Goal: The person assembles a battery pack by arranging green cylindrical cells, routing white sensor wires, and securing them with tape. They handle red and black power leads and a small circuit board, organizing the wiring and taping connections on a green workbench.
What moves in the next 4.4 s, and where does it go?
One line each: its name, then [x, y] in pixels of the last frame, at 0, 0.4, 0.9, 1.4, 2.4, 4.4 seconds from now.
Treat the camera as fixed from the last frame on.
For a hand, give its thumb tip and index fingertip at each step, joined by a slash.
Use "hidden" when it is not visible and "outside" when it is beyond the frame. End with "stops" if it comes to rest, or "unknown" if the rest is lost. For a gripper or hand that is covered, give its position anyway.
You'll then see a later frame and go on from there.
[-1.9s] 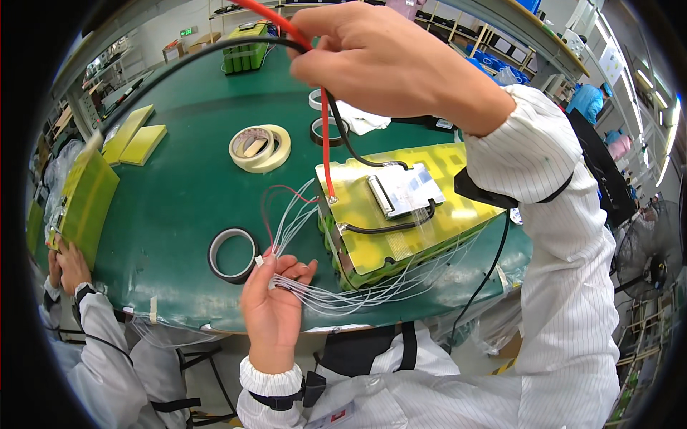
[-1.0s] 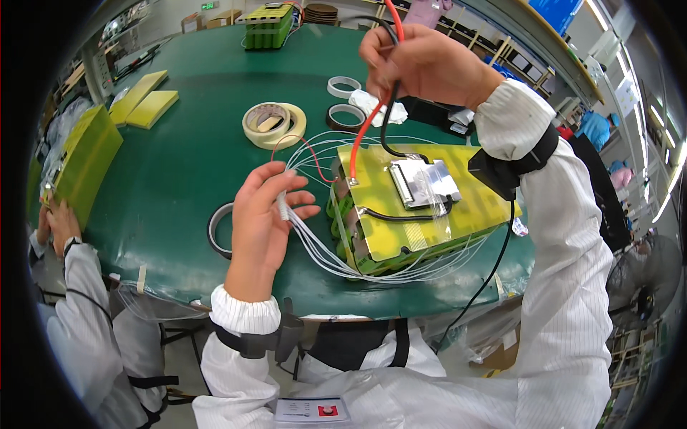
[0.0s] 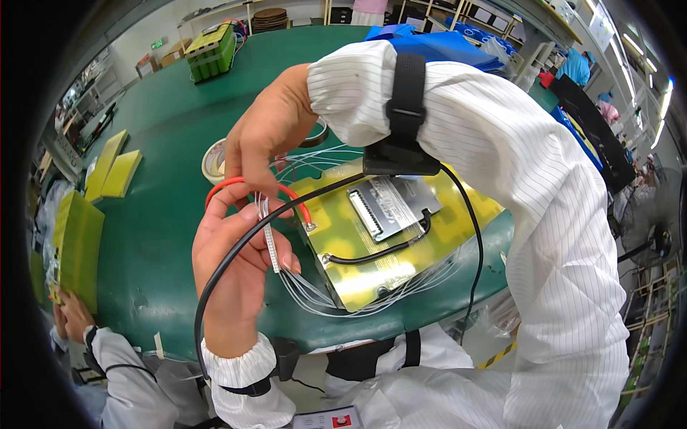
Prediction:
red power lead: [238, 181] [255, 180] [263, 162] stops
white sensor wire bundle: [277, 263] [272, 257] [290, 248] [328, 253] [333, 265] [285, 288]
left hand: [245, 210]/[253, 187] [239, 191]/[248, 174] [251, 243]/[265, 229] [363, 349]/[348, 304] [342, 384]/[354, 336] [330, 329]/[321, 303]
right hand: [278, 195]/[258, 214] [271, 194]/[256, 206] [268, 185]/[261, 172] [295, 186]/[289, 183] [299, 209]/[299, 203] [284, 172]/[264, 178]

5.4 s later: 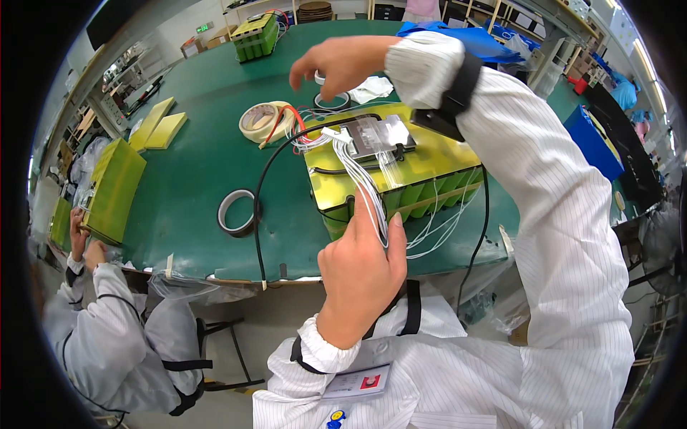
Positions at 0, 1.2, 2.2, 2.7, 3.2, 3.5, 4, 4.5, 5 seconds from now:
white sensor wire bundle: [365, 188] [350, 199] [346, 198] [363, 189] [363, 192] [353, 207] [367, 201] stops
left hand: [391, 221]/[359, 182] [363, 229]/[352, 215] [363, 246]/[351, 225] [328, 242]/[328, 227] [348, 239]/[341, 233] [351, 244]/[351, 234] [348, 240]/[347, 234] [337, 234]/[332, 228] [337, 232]/[330, 226]
right hand: [324, 99]/[304, 94] [354, 162]/[349, 167] [364, 221]/[380, 214] [365, 214]/[378, 215] [364, 225]/[376, 218] [356, 246]/[371, 225] [368, 222]/[373, 216] [376, 215]/[379, 208] [381, 219]/[381, 211]

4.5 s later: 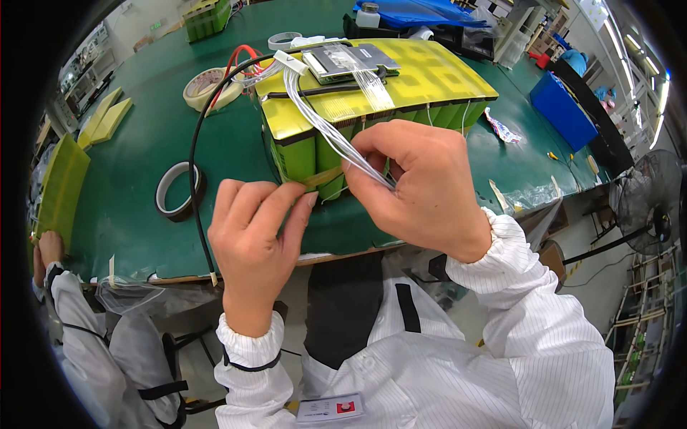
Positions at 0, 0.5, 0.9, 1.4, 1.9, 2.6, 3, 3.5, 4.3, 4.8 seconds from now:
white sensor wire bundle: [341, 145] [338, 145] [334, 144] [330, 155] [327, 157] [329, 155] [331, 156] [325, 158] [327, 150] [320, 148]
thin black sensor wire: [279, 177] [277, 175] [277, 176] [273, 176] [278, 179] [261, 189] [263, 186] [272, 193] [267, 199] [277, 195]
left hand: [304, 198]/[297, 187] [303, 196]/[294, 186] [307, 193]/[294, 187] [307, 191]/[294, 185] [310, 206]/[300, 192] [273, 190]/[247, 174] [274, 188]/[254, 172] [286, 190]/[281, 180] [282, 196]/[282, 192] [294, 197]/[287, 187]
right hand: [356, 163]/[358, 153] [360, 171]/[361, 159] [352, 176]/[368, 164] [343, 186]/[347, 175] [336, 195]/[340, 183] [334, 190]/[334, 182] [335, 185]/[339, 180] [332, 185]/[349, 183] [332, 172]/[340, 162] [332, 174]/[341, 162]

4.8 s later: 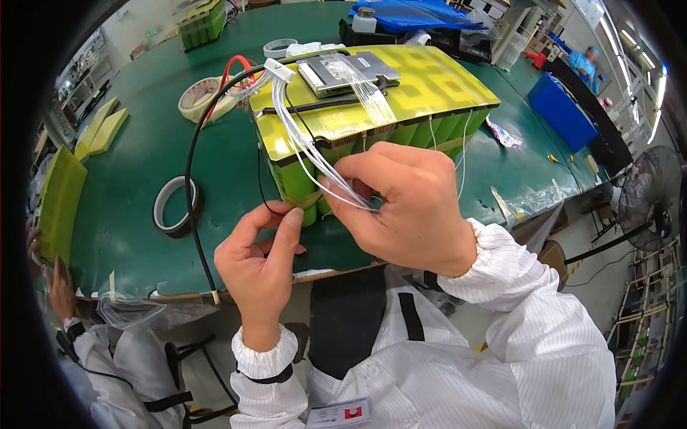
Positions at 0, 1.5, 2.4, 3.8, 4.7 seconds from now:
white sensor wire bundle: [320, 163] [323, 165] [322, 167] [360, 150] [352, 151]
thin black sensor wire: [277, 212] [280, 209] [279, 202] [306, 193] [306, 196]
left hand: [294, 213]/[287, 202] [298, 204]/[283, 201] [293, 205]/[275, 199] [287, 188]/[282, 178] [282, 183]/[281, 186]
right hand: [333, 190]/[342, 178] [345, 194]/[349, 180] [339, 198]/[346, 186] [351, 192]/[360, 182] [347, 193]/[360, 187]

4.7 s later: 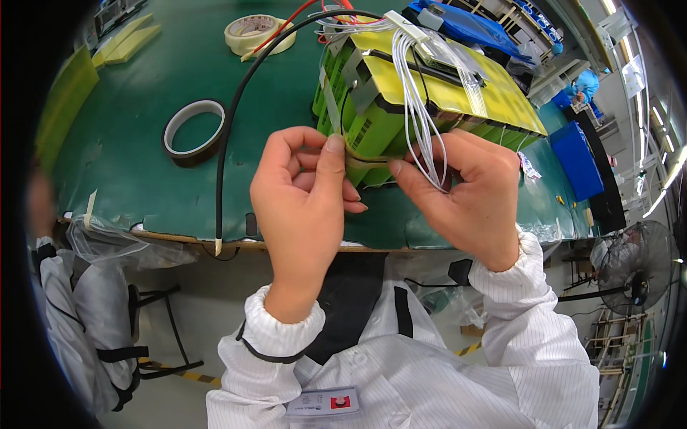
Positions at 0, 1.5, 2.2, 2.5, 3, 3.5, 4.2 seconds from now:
white sensor wire bundle: [423, 129] [402, 121] [388, 126] [384, 124] [386, 132] [387, 135] [361, 120]
thin black sensor wire: [360, 159] [356, 155] [341, 146] [346, 146] [349, 148] [349, 151] [340, 127]
left hand: [340, 136]/[331, 141] [343, 155]/[335, 133] [346, 156]/[327, 135] [350, 158]/[328, 132] [351, 162]/[321, 126] [360, 165]/[290, 106] [344, 146]/[283, 90]
right hand: [404, 169]/[418, 166] [398, 176]/[413, 169] [372, 170]/[408, 168] [376, 171]/[408, 174] [390, 173]/[401, 159] [389, 170]/[405, 165] [376, 165]/[397, 160]

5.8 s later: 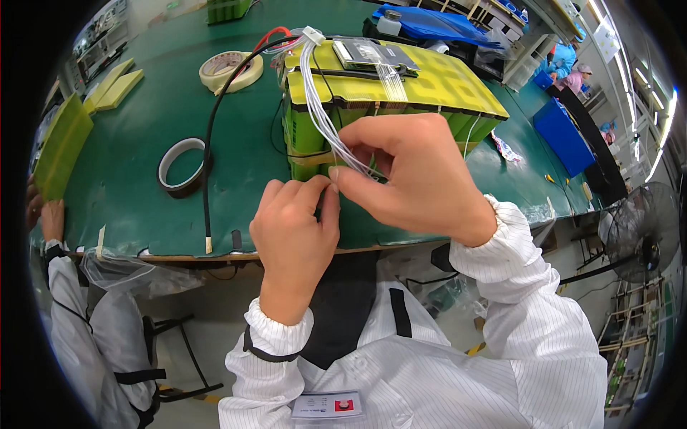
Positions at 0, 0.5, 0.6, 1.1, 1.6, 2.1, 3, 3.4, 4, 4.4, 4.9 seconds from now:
white sensor wire bundle: [333, 139] [335, 154] [324, 147] [322, 134] [326, 135] [317, 140] [314, 149] [323, 150] [317, 159] [362, 161] [326, 148]
left hand: [329, 190]/[324, 186] [357, 178]/[334, 170] [353, 161]/[335, 163] [341, 158]/[332, 165] [335, 158]/[329, 159] [326, 163]/[317, 156] [320, 166]/[309, 162] [325, 165]/[315, 166] [324, 165]/[311, 178] [280, 215]/[272, 218] [327, 172]/[337, 150]
right hand: [342, 175]/[354, 160] [314, 67]/[347, 58] [316, 46]/[341, 42] [310, 27]/[316, 21] [331, 101]/[327, 80] [323, 97]/[331, 91] [327, 110]/[319, 93] [353, 88]/[328, 71] [387, 203]/[388, 190] [440, 187]/[449, 176] [400, 174]/[388, 155]

